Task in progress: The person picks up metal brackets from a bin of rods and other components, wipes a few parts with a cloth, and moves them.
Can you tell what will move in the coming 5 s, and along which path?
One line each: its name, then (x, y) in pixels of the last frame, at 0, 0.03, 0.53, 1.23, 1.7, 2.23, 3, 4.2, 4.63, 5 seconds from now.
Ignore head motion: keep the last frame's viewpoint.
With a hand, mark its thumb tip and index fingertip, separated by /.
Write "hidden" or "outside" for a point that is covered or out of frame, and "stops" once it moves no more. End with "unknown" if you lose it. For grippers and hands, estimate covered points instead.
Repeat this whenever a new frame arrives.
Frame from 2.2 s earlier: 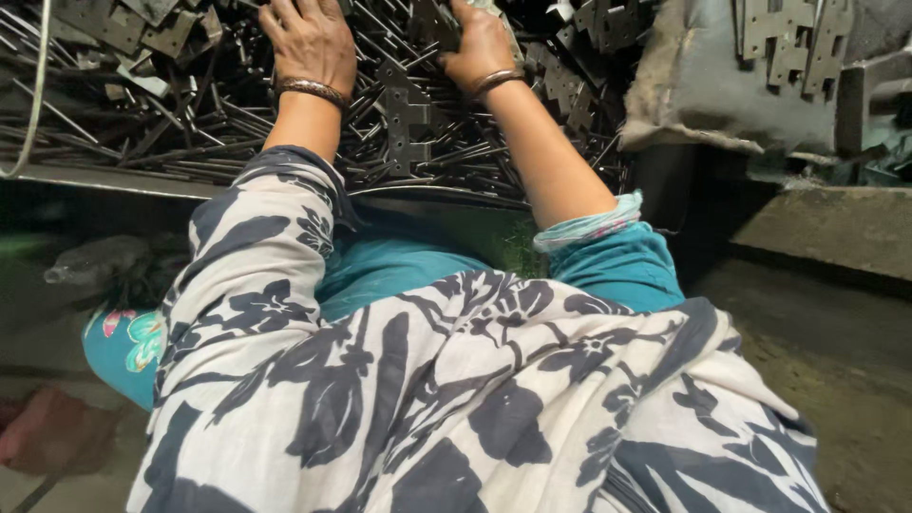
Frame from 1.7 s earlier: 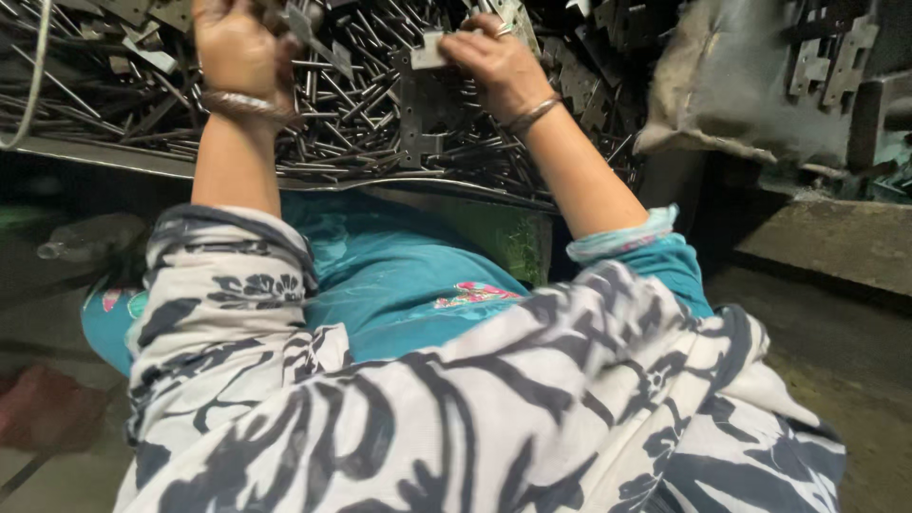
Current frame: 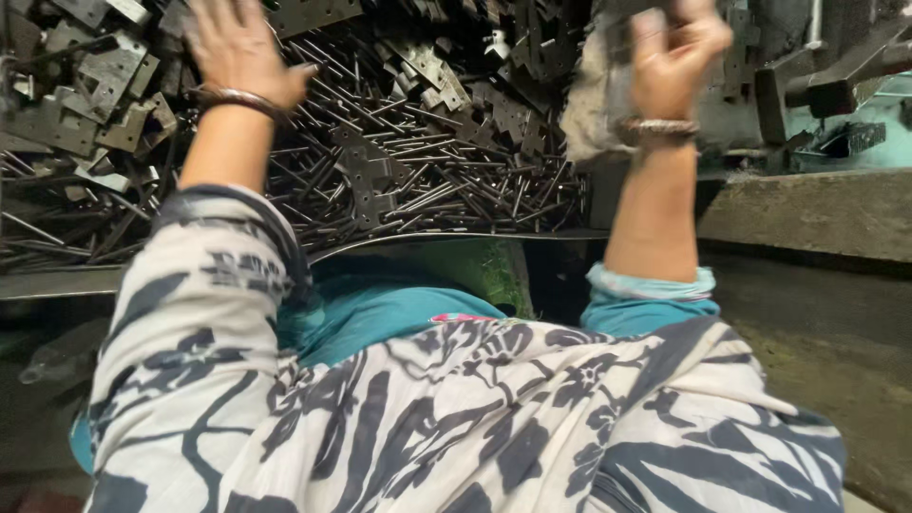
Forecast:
steel hinge leaf: (664, 20) (695, 16) (674, 41) (674, 41) (674, 41) hidden hidden hidden hidden hidden
steel hinge leaf: (675, 20) (707, 16) (683, 46) (683, 46) (683, 46) hidden hidden hidden hidden hidden
steel hinge leaf: hidden hidden (257, 85) (240, 108) (245, 158) (465, 106) (597, 53) (597, 53) (597, 53) hidden
steel hinge leaf: hidden hidden hidden (365, 76) (260, 157) (474, 111) (612, 54) (612, 54) (612, 54) hidden
steel hinge leaf: hidden hidden hidden hidden hidden hidden hidden (179, 149) (325, 148) (652, 35)
steel hinge leaf: hidden hidden hidden hidden hidden hidden (350, 143) (396, 102) (349, 153) (661, 37)
left hand: (322, 65)/outside (307, 68)/outside (271, 104)/(260, 75) (280, 107)/(280, 99) (250, 110)/(289, 103) (198, 122)/(170, 105) unknown
right hand: (641, 35)/(647, 21) (675, 15)/(678, 15) unknown

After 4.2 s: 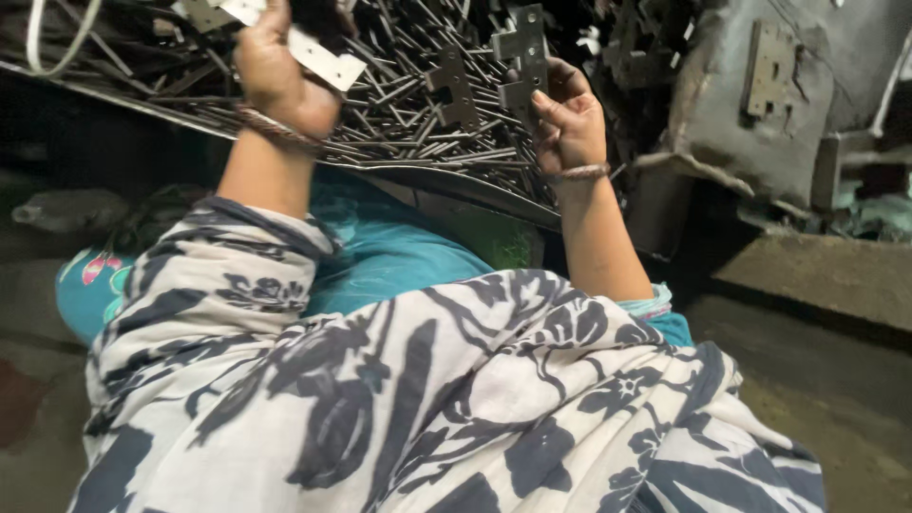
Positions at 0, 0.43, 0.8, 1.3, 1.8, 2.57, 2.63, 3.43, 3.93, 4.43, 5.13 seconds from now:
steel hinge leaf: (306, 50) (443, 92) (790, 68) (784, 46) (784, 46) hidden hidden hidden hidden hidden hidden
steel hinge leaf: (523, 63) (464, 104) (805, 73) (804, 64) (804, 64) hidden hidden hidden hidden hidden hidden
steel hinge leaf: hidden hidden hidden (340, 28) (371, 64) (465, 34) (540, 24) (853, 97) hidden hidden hidden
steel hinge leaf: hidden hidden hidden hidden (510, 63) (480, 38) (551, 37) (863, 106) hidden hidden hidden
steel hinge leaf: hidden hidden hidden hidden hidden hidden hidden hidden hidden (320, 20) (186, 23)
steel hinge leaf: hidden hidden hidden hidden hidden hidden hidden hidden outside (503, 105) (547, 79)
left hand: outside (444, 86)/(448, 83) (242, 27)/(232, 18) outside/(335, 9) (356, 84)/(346, 70) (487, 66)/(474, 54) (443, 45)/(417, 19) (358, 81)/(373, 40) (277, 49)/(267, 27) (294, 19)/(294, 25) outside
right hand: (534, 97)/(542, 62) (485, 121)/(486, 73) (784, 61)/(798, 62) (614, 57)/(630, 22) (501, 81)/(512, 49) (498, 97)/(495, 30) (570, 75)/(577, 27) unknown

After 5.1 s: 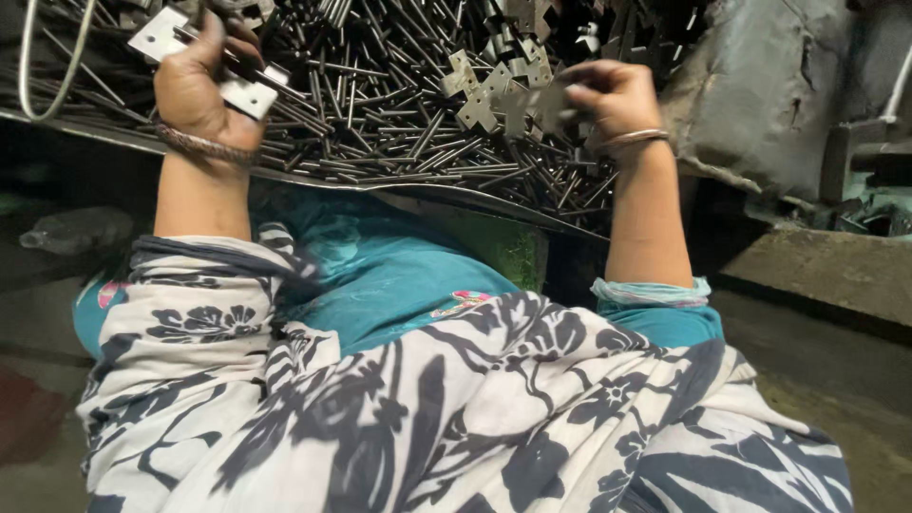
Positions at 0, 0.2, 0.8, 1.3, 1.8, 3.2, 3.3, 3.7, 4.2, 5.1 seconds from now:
steel hinge leaf: (207, 63) (361, 117) (548, 58) (794, 94) (794, 94) hidden hidden hidden hidden hidden
steel hinge leaf: (549, 104) (505, 135) (560, 61) (806, 101) (806, 101) hidden hidden hidden hidden hidden
steel hinge leaf: hidden hidden hidden hidden (396, 93) (676, 44) (794, 26) (787, 91) stops
steel hinge leaf: (475, 90) (475, 90) (475, 90) (475, 90) (480, 90) (684, 51) (806, 31) (795, 95) stops
steel hinge leaf: hidden hidden hidden hidden hidden hidden hidden (224, 17) (414, 86) (318, 63)
steel hinge leaf: hidden hidden hidden hidden hidden (487, 101) (487, 101) (487, 101) (587, 96) (473, 48)
left hand: (210, 6)/(226, 9) (374, 109)/(404, 99) (318, 32)/(288, 27) (255, 44)/(197, 5) (389, 89)/(386, 80) (321, 12)/outside (262, 24)/outside (298, 4)/outside (399, 84)/(414, 59) (351, 79)/(344, 39)
right hand: (561, 96)/(556, 81) (538, 105)/(523, 91) (587, 78)/(600, 26) (709, 78)/(719, 35) (483, 152)/(480, 106) (691, 55)/(706, 20) (782, 48)/(818, 16) (566, 77)/(586, 26) (611, 87)/(609, 76) (480, 75)/(481, 37)

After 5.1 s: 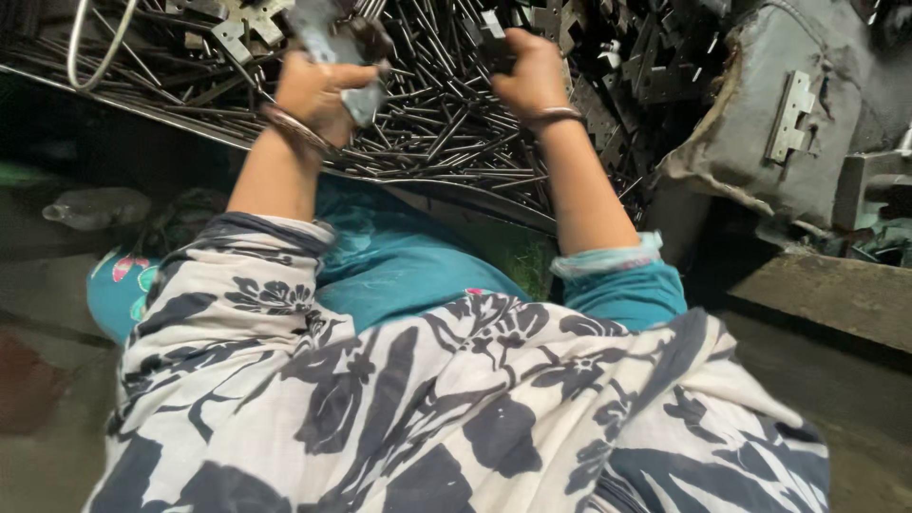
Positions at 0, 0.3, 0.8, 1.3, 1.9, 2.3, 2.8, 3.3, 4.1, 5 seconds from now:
steel hinge leaf: (339, 57) (428, 98) (448, 118) (442, 125) (868, 112) (844, 108) stops
steel hinge leaf: (493, 50) (508, 85) (455, 124) (504, 124) (874, 118) (852, 112) stops
steel hinge leaf: hidden hidden hidden hidden (397, 89) (379, 97) (345, 83) (265, 28) (556, 85) hidden
steel hinge leaf: hidden hidden hidden hidden hidden (600, 95) (608, 127) (557, 99) (565, 91) hidden
left hand: (370, 74)/(365, 34) (452, 99)/(453, 60) (424, 61)/(452, 76) (433, 62)/(452, 84) (374, 93)/(371, 83) (364, 114)/(356, 94) (348, 78)/(339, 74) (282, 9)/outside (273, 14)/outside (369, 46)/(384, 28)
right hand: (498, 77)/(502, 39) (494, 115)/(512, 75) (456, 177)/(455, 106) (529, 158)/(510, 113) (841, 99)/(886, 88) (571, 111)/(609, 87) (614, 142)/(611, 115) (557, 109)/(562, 80) (572, 93)/(561, 61) (646, 39)/(661, 23)

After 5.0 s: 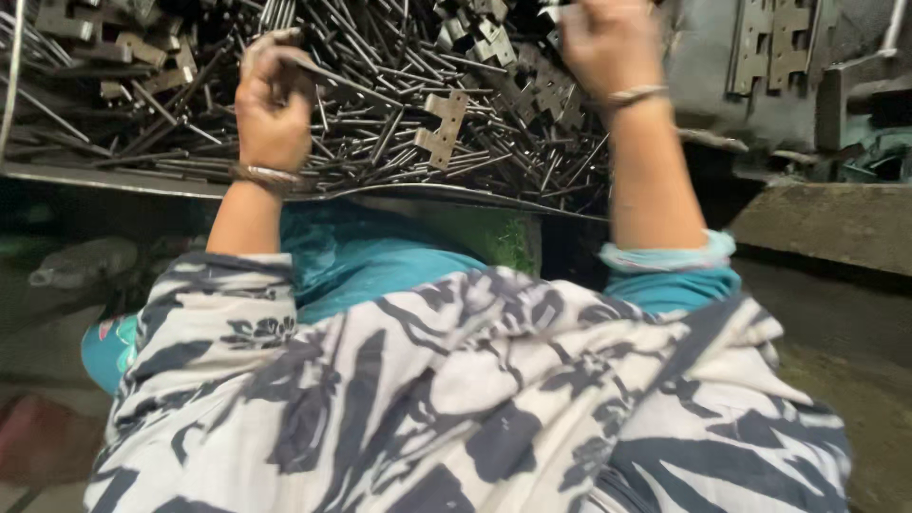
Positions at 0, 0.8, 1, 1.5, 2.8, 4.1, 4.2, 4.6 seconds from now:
steel hinge leaf: (321, 71) (316, 89) (245, 56) (277, 155) hidden (619, 35) stops
steel hinge leaf: (559, 17) (462, 109) (475, 106) (497, 99) hidden (639, 37) stops
steel hinge leaf: hidden hidden hidden hidden hidden (518, 66) (519, 56) (499, 67)
steel hinge leaf: hidden hidden hidden hidden hidden outside (311, 14) outside
left hand: (292, 90)/(303, 70) (326, 80)/(329, 71) (279, 51)/(277, 38) (343, 140)/(358, 104) (199, 46)/(173, 4) outside (290, 15)/outside (303, 9)/outside
right hand: (574, 24)/(586, 6) (491, 130)/(504, 109) (516, 90)/(522, 83) (523, 91)/(496, 75) unknown

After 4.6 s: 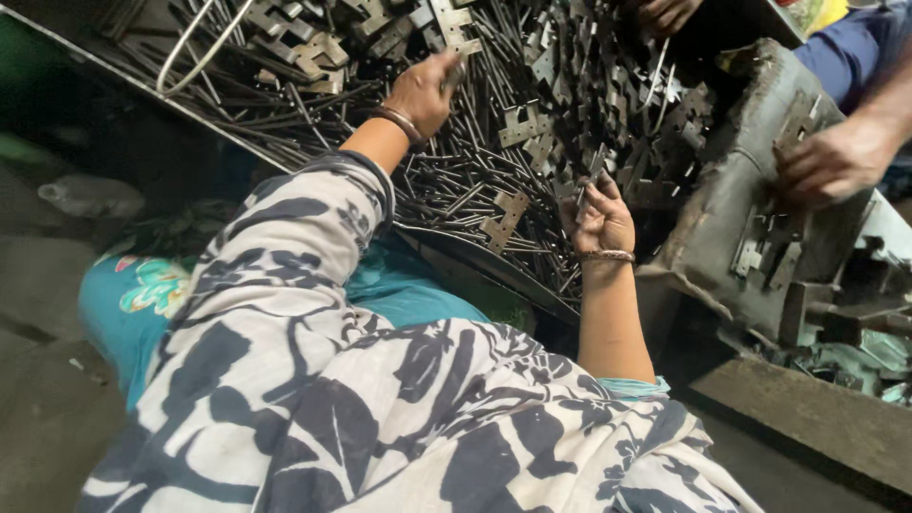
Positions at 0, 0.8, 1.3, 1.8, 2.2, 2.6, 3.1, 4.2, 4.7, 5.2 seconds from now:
steel hinge leaf: (587, 185) (555, 202) (550, 203) (559, 200) (568, 191) (625, 202) (678, 188) (776, 183) (796, 200) hidden
steel hinge leaf: hidden hidden hidden hidden hidden (393, 175) (417, 172) (368, 137) (231, 82) (428, 178)
left hand: (447, 81)/(454, 68) (358, 106)/(354, 41) (374, 96)/(361, 46) (321, 85)/(292, 4) (350, 107)/(330, 32) (380, 197)/(402, 158) (426, 181)/(431, 167) (378, 137)/(379, 130) (201, 42)/(238, 37) (417, 182)/(409, 169)
right hand: (587, 191)/(595, 165) (569, 208)/(556, 167) (564, 220)/(553, 178) (569, 221)/(562, 183) (583, 220)/(587, 190) (633, 212)/(634, 179) (669, 207)/(709, 179) (765, 208)/(794, 172) (779, 210)/(777, 213) (499, 225)/(522, 180)

